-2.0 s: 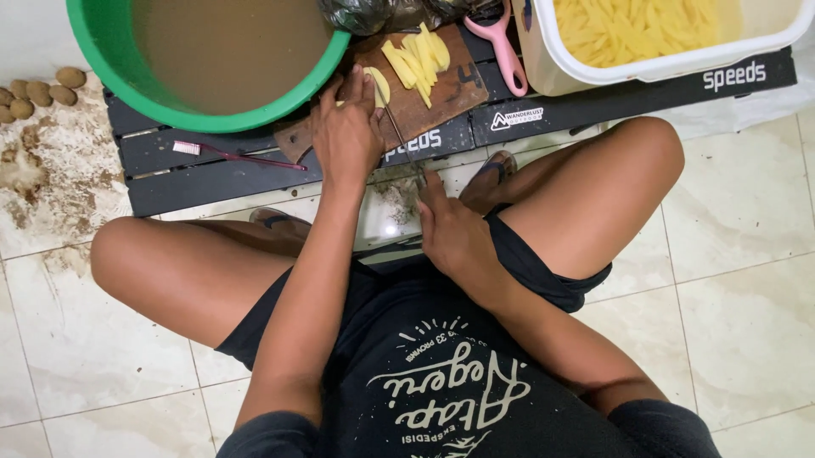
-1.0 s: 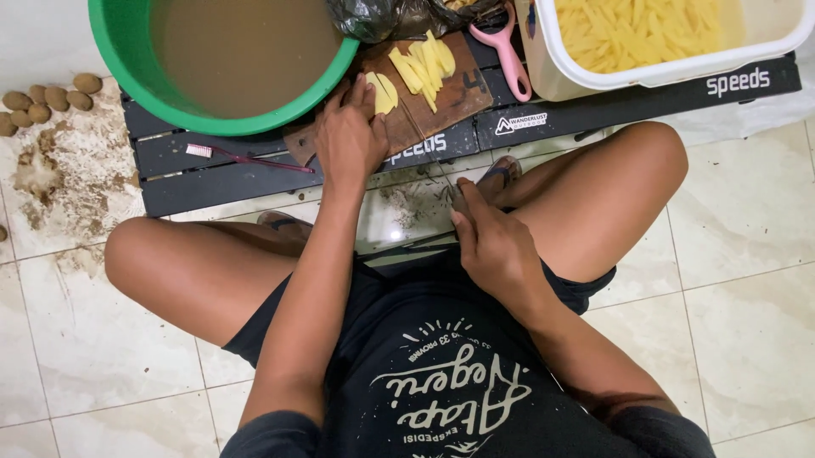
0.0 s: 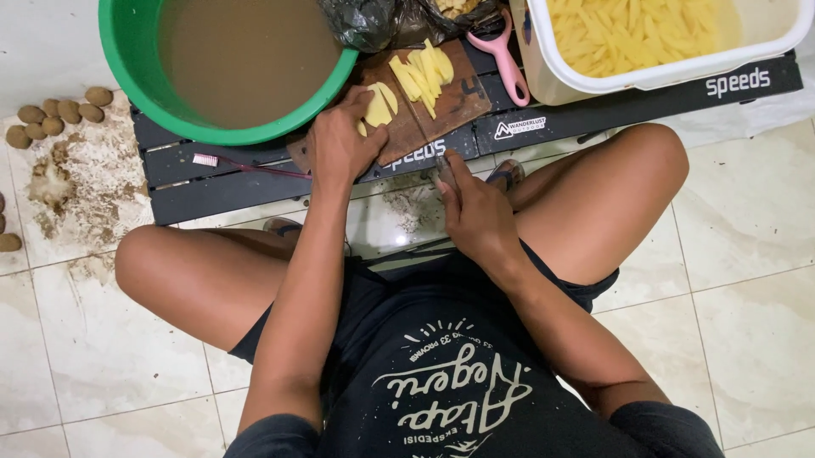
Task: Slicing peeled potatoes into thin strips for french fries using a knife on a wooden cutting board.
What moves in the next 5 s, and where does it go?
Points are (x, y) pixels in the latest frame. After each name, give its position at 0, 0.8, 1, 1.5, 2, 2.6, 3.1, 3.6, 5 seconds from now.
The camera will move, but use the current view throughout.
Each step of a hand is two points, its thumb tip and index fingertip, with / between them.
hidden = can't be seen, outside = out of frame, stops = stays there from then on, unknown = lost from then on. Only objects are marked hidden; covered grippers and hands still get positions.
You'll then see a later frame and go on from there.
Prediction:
kitchen knife: (433, 148) (407, 144) (405, 142) (399, 142) (399, 141) (410, 156) (427, 178) (419, 165) (402, 143)
right hand: (445, 188)/(452, 151) (423, 192)/(429, 152) (420, 190)/(425, 154) (413, 192)/(421, 155) (416, 190)/(423, 154) (427, 209)/(431, 168) (447, 226)/(451, 188) (438, 212)/(441, 174) (418, 188)/(425, 154)

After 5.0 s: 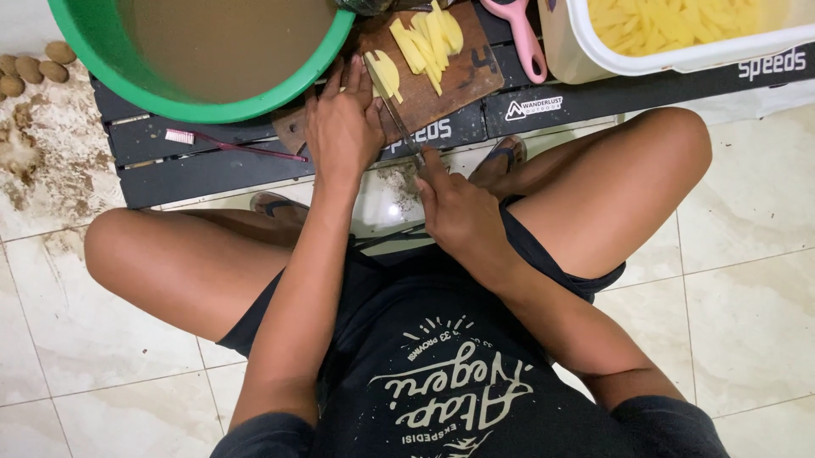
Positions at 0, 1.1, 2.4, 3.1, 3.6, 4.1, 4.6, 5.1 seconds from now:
kitchen knife: (405, 132) (429, 173) (404, 139) (401, 137) (403, 141) (426, 171) (410, 156) (404, 149)
right hand: (421, 183)/(429, 145) (451, 231)/(459, 191) (418, 191)/(427, 152) (417, 186)/(429, 149) (417, 192)/(427, 152) (449, 223)/(457, 185) (428, 201)/(434, 162) (420, 198)/(429, 158)

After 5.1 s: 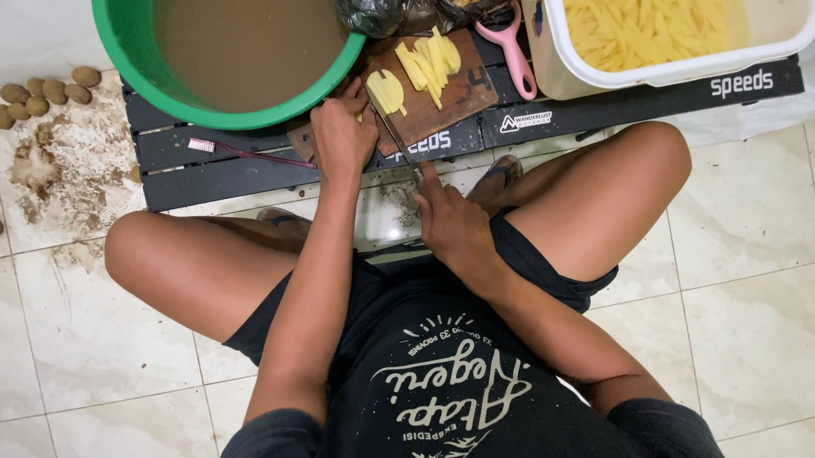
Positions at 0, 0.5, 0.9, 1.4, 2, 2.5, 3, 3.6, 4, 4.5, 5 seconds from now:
kitchen knife: (405, 153) (400, 145) (399, 143) (398, 139) (416, 168) (431, 176) (402, 160) (411, 150) (417, 155) (406, 154) (399, 149)
peeled potato piece: (374, 97) (372, 93) (370, 92) (369, 90) (368, 98) (362, 115) (349, 123) (356, 113) (365, 117) (369, 109) (370, 104)
left hand: (363, 115)/(365, 96) (361, 111)/(362, 92) (359, 112)/(361, 93) (360, 106)/(360, 92) (363, 109)/(360, 95) (379, 117)/(360, 85) (361, 134)/(337, 107) (357, 116)/(345, 84) (377, 137)/(375, 128) (377, 123)/(366, 101) (368, 127)/(362, 99)
right hand: (419, 198)/(428, 161) (419, 193)/(427, 159) (418, 190)/(424, 157) (413, 185)/(421, 150) (439, 216)/(446, 183) (456, 231)/(464, 199) (420, 197)/(427, 165) (427, 188)/(433, 155) (434, 199)/(439, 164) (420, 196)/(425, 158) (413, 194)/(422, 158)

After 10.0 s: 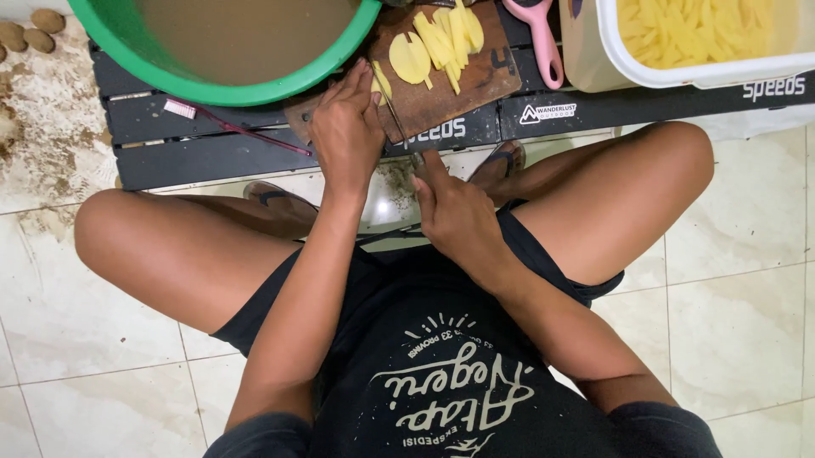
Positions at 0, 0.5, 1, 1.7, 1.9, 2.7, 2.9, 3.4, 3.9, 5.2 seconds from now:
kitchen knife: (402, 136) (404, 142) (435, 137) (436, 147) (438, 151) (406, 137) (403, 138) (403, 136) (402, 130) (429, 149)
left hand: (370, 101)/(370, 74) (369, 103)/(367, 76) (377, 106)/(372, 83) (434, 111)/(413, 87) (424, 111)/(404, 75) (378, 98)/(370, 75) (370, 106)/(368, 79) (368, 103)/(366, 80) (370, 98)/(366, 70) (378, 91)/(370, 68)
right hand: (420, 185)/(430, 152) (421, 195)/(433, 161) (451, 195)/(461, 155) (451, 191)/(455, 157) (444, 197)/(454, 159) (422, 193)/(425, 150) (421, 194)/(427, 153) (420, 192)/(425, 150) (422, 192)/(424, 148) (463, 203)/(457, 175)

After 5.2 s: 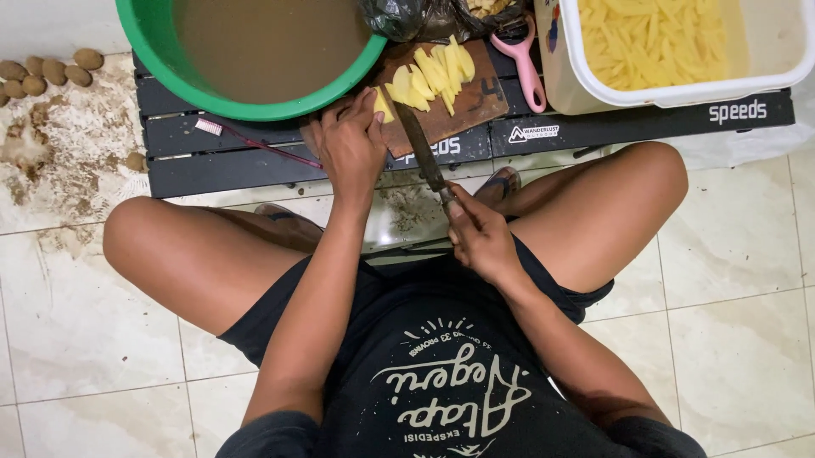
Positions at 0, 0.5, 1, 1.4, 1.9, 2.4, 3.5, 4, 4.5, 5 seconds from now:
kitchen knife: (427, 160) (426, 158) (409, 158) (404, 151) (403, 148) (403, 146) (442, 173) (421, 164) (406, 156) (402, 154)
right hand: (457, 208)/(452, 185) (447, 209)/(449, 176) (425, 201)/(427, 162) (418, 202)/(425, 165) (417, 198)/(423, 161) (416, 195)/(422, 156) (481, 209)/(469, 191) (441, 208)/(444, 169) (421, 201)/(423, 164) (411, 204)/(419, 168)

